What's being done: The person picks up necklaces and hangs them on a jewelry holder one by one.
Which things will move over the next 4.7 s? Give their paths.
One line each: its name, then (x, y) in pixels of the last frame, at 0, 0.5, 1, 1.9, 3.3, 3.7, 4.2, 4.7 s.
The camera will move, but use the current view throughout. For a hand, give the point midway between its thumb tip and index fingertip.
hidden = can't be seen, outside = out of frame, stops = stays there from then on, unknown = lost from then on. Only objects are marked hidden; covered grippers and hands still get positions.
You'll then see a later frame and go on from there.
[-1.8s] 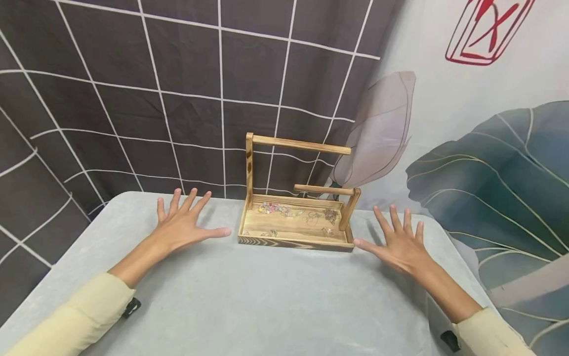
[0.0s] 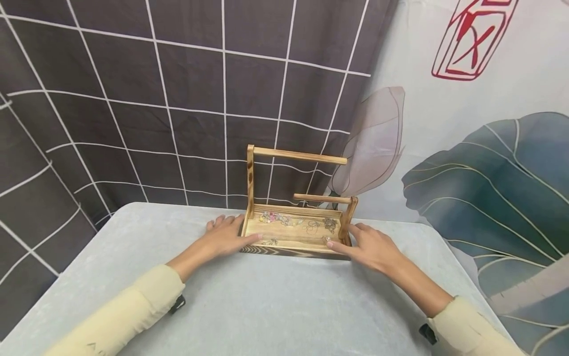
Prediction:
right hand: (340, 235) (336, 240) (332, 239) (329, 244) (323, 228) (320, 231) (322, 234) (326, 235)

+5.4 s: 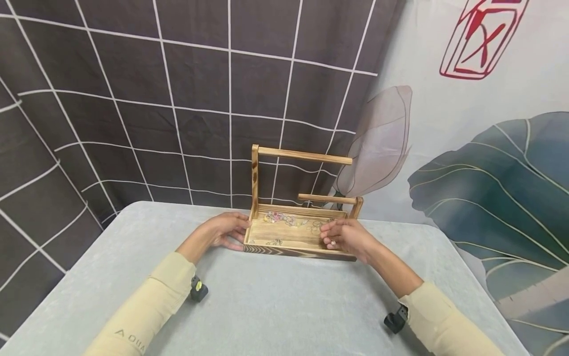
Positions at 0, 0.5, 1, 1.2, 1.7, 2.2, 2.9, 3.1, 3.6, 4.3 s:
thin gold necklace with small pendant: (325, 239) (325, 239) (332, 243) (333, 243) (332, 242) (330, 241) (326, 240) (327, 240) (333, 237) (338, 234)
right hand: (327, 233) (327, 232) (336, 234) (337, 234) (334, 233) (335, 233) (329, 240) (332, 242) (335, 229) (342, 225)

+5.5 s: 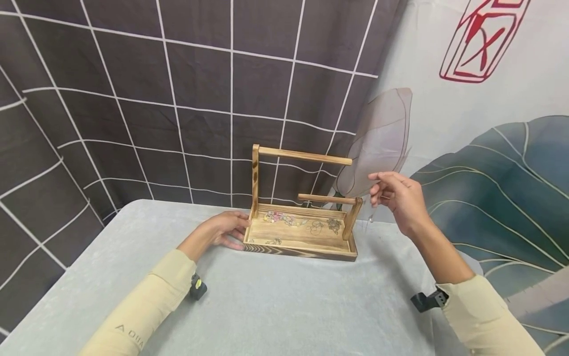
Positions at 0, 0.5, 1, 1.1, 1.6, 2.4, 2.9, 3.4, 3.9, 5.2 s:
thin gold necklace with small pendant: (373, 203) (377, 194) (375, 187) (375, 185) (369, 176) (350, 170) (337, 175) (328, 177) (315, 180) (278, 175)
right hand: (377, 176) (381, 168) (379, 160) (379, 158) (374, 147) (355, 144) (342, 150) (329, 152) (315, 153) (278, 151)

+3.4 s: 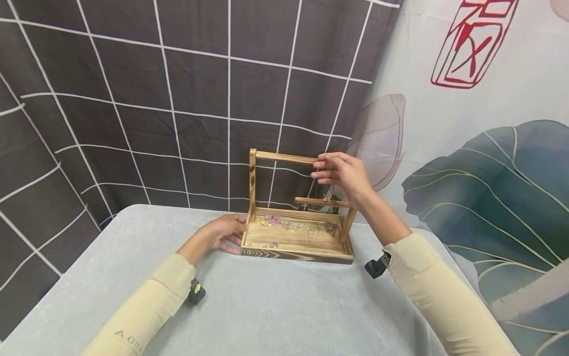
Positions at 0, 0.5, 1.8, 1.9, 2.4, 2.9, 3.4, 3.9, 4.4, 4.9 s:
thin gold necklace with small pendant: (325, 181) (311, 183) (275, 178) (273, 179) (263, 180) stops
right hand: (325, 156) (312, 157) (275, 155) (272, 156) (260, 164) (257, 171) (261, 182) (266, 199) (269, 222) (269, 242)

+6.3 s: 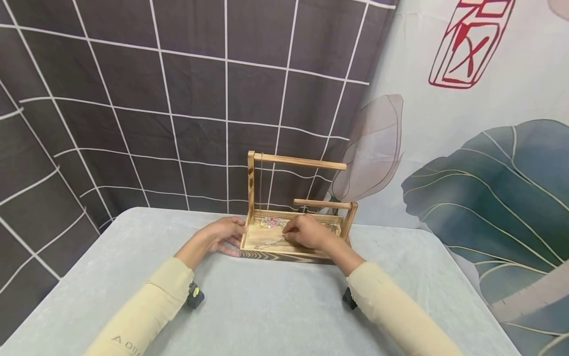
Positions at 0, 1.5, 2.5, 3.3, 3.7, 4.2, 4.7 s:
chain necklace with pearl and bar clasp: (277, 241) (283, 232) (286, 221) (295, 212) (307, 205) (318, 193) (338, 178)
right hand: (287, 236) (286, 221) (291, 211) (303, 197) (315, 187) (327, 171) (343, 156)

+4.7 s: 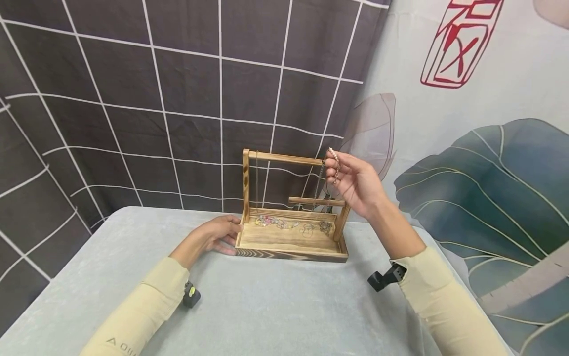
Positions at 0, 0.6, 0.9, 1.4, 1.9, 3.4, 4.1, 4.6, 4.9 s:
chain necklace with pearl and bar clasp: (333, 176) (347, 162) (353, 159) (357, 155) (346, 161) (312, 178) (292, 179) (280, 179) (273, 179)
right hand: (337, 154) (352, 138) (359, 133) (364, 128) (352, 138) (308, 175) (290, 173) (275, 175) (267, 178)

